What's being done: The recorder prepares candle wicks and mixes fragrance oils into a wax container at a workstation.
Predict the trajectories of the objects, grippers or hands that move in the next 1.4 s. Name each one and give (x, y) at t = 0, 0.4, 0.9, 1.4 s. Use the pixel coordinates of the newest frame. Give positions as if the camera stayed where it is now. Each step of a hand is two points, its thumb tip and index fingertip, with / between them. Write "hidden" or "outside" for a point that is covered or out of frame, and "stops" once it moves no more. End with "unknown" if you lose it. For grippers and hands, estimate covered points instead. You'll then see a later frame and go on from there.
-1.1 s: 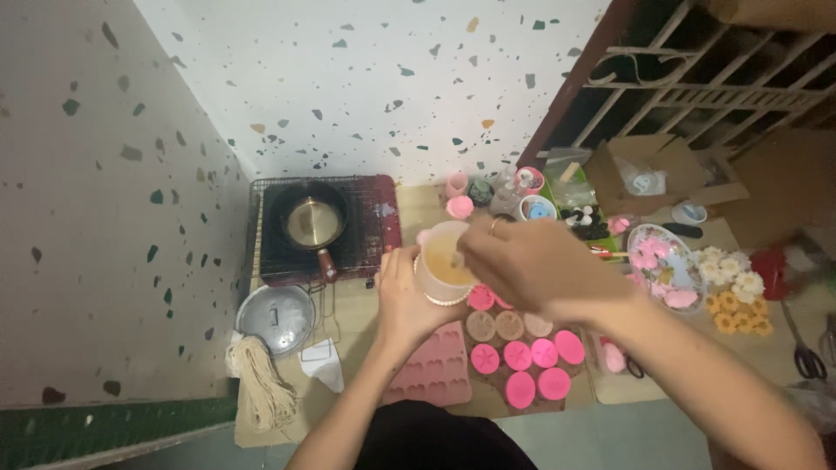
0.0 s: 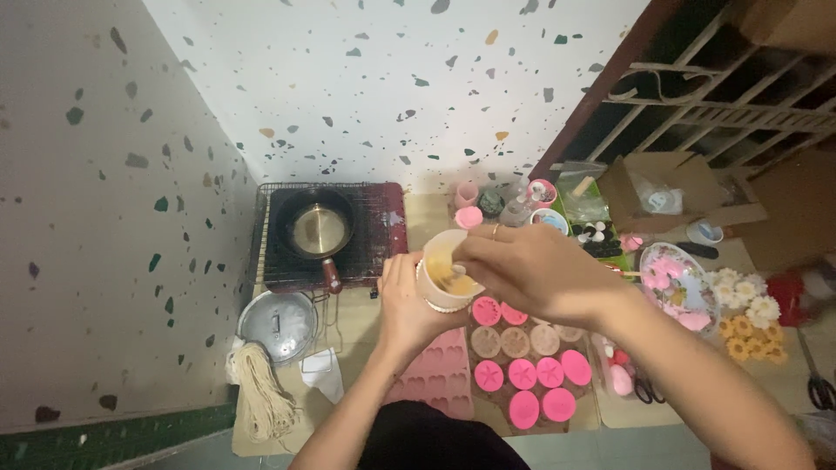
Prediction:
white plastic wax cup: (451, 272) (447, 270) (447, 270) (430, 285)
metal stirring spoon: (453, 274) (459, 264) (455, 260) (440, 264)
left hand: (471, 308)/(433, 255) (470, 306)/(433, 257) (466, 308)/(432, 256) (438, 313)/(412, 272)

